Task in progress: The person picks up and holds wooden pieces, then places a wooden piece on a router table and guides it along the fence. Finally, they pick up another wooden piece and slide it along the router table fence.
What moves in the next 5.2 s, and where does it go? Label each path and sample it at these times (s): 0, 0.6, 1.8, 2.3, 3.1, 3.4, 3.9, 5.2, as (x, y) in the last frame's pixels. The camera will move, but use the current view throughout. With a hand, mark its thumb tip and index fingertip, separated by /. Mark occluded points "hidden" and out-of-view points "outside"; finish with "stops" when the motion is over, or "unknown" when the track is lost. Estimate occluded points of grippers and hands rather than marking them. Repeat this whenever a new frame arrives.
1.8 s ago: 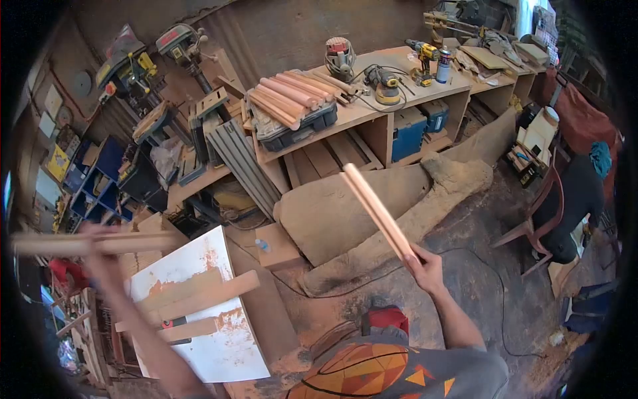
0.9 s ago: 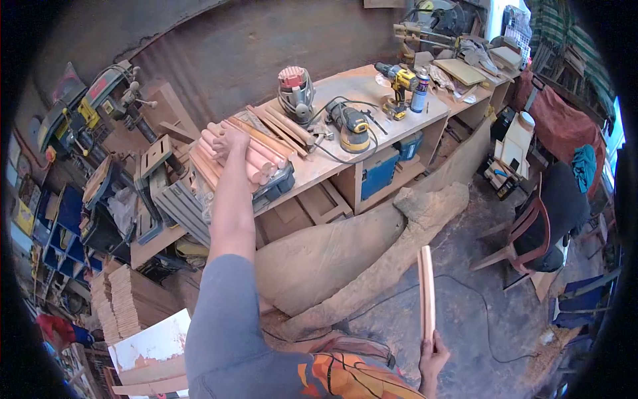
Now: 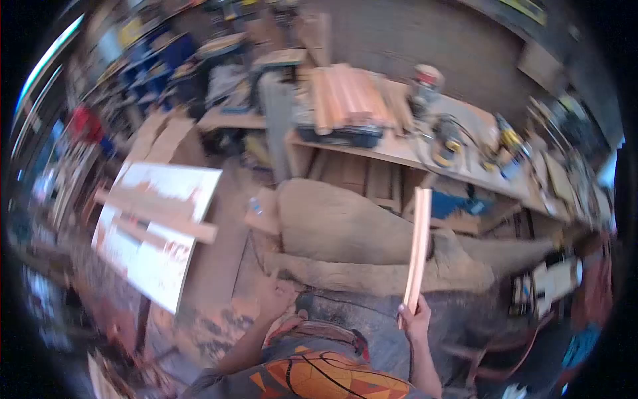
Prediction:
long grooved wooden stick: (419, 254) (236, 291) (169, 322) (174, 301) (194, 175) (188, 183) (211, 178) (219, 228)
short wooden slat: hidden hidden outside outside outside outside (150, 369) (141, 228)
left hand: (288, 282)/(280, 269) outside outside outside outside (125, 374)/(131, 374) (134, 341)/(142, 347) (155, 220)/(146, 230)
right hand: (398, 306)/(402, 299) (275, 330)/(276, 325) (197, 344)/(198, 335) (199, 333)/(203, 327) (202, 213)/(205, 210) (196, 213)/(200, 212) (210, 220)/(218, 216) (238, 272)/(242, 258)

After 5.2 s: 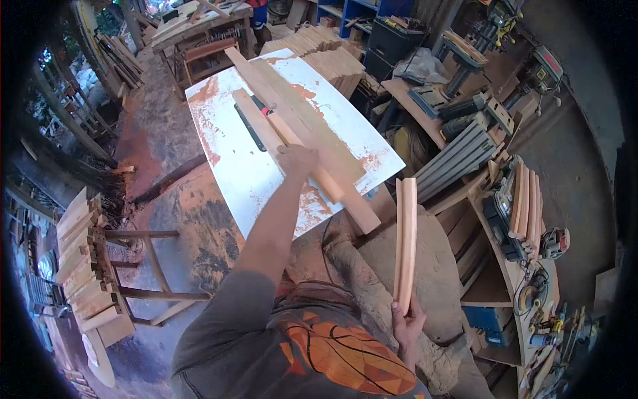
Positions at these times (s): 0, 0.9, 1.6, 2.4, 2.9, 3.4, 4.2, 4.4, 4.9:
long grooved wooden stick: (406, 246) (373, 238) (362, 215) (345, 191) (336, 179) (326, 166) (305, 149) (301, 141) (291, 126)
short wooden slat: (304, 156) (303, 154) (293, 142) (283, 128) (277, 120) (271, 113) (259, 107) (257, 103) (251, 93)
left hand: (313, 152)/(287, 149) (314, 175)/(290, 148) unknown
right hand: (397, 302)/(405, 290) (405, 286)/(403, 266) (402, 260)/(396, 240) (385, 239)/(379, 217) (375, 225)/(369, 204) (363, 208)/(357, 191) (346, 183)/(340, 167) (339, 175)/(334, 160) (326, 156)/(322, 143)

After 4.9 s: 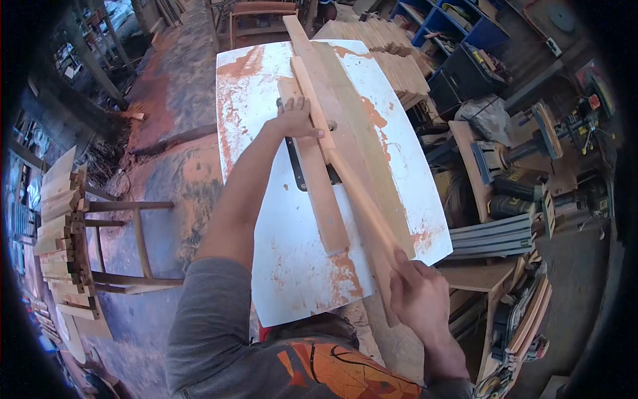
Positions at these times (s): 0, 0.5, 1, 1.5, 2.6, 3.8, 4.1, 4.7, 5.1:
long grooved wooden stick: (365, 202) (356, 175) (344, 146) (348, 144) (474, 251) (478, 259) (485, 282) (485, 284) (486, 355)
short wooden slat: (313, 106) (308, 89) (301, 70) (298, 63) (296, 56) (285, 39) (268, 43) (275, 132) (357, 255)
left hand: (321, 139)/(305, 100) (315, 120)/(300, 85) (307, 101)/(296, 70) (306, 59)/(287, 48) (303, 40)/(281, 35) (293, 65)/(288, 53) (266, 51)/(261, 55) (301, 206)/(295, 166) (345, 263)/(367, 252)
right hand: (401, 278)/(401, 254) (389, 246)/(390, 219) (373, 209)/(373, 184) (381, 227)/(388, 195) (450, 319)/(472, 310) (456, 325)/(475, 315) (455, 345)/(473, 336) (457, 353)/(471, 339) (451, 394)/(462, 384)

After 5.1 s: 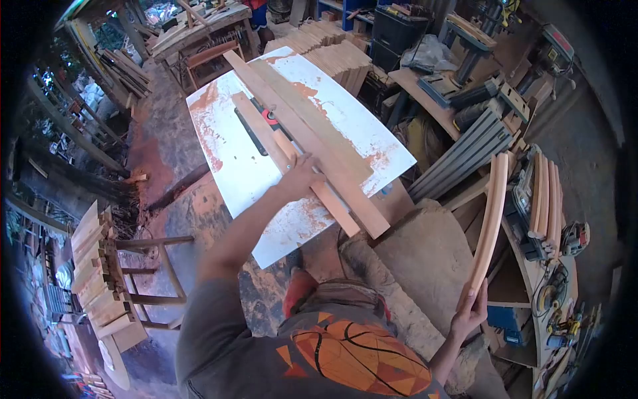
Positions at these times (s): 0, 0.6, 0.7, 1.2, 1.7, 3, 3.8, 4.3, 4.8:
long grooved wooden stick: (489, 229) (416, 211) (399, 212) (377, 220) (380, 228) (347, 193) (320, 168) (315, 161) (306, 149)
short wooden slat: (316, 183) (316, 174) (312, 171) (298, 152) (305, 150) (282, 122) (264, 116) (264, 111) (258, 103)
left hand: (310, 194)/(323, 177) (330, 193)/(301, 163) (328, 189)/(298, 160) (314, 176)/(289, 146) (311, 176)/(287, 142) unknown
right hand: (474, 289)/(484, 277) (434, 274)/(440, 259) (423, 274)/(428, 259) (419, 270)/(419, 255) (428, 276)/(426, 258) (396, 243)/(388, 217) (367, 212)/(358, 191) (361, 202)/(355, 183) (344, 186)/(339, 166)

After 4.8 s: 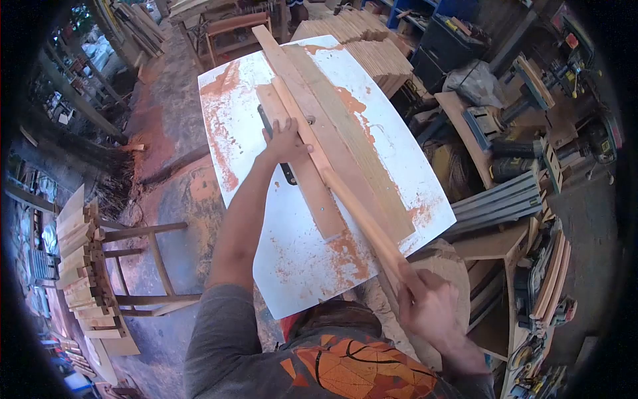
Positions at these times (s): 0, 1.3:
long grooved wooden stick: (367, 225) (344, 180)
short wooden slat: (300, 124) (285, 102)
left hand: (312, 151)/(292, 118) (289, 118)/(284, 99)
right hand: (405, 290)/(406, 265) (384, 244)/(382, 216)

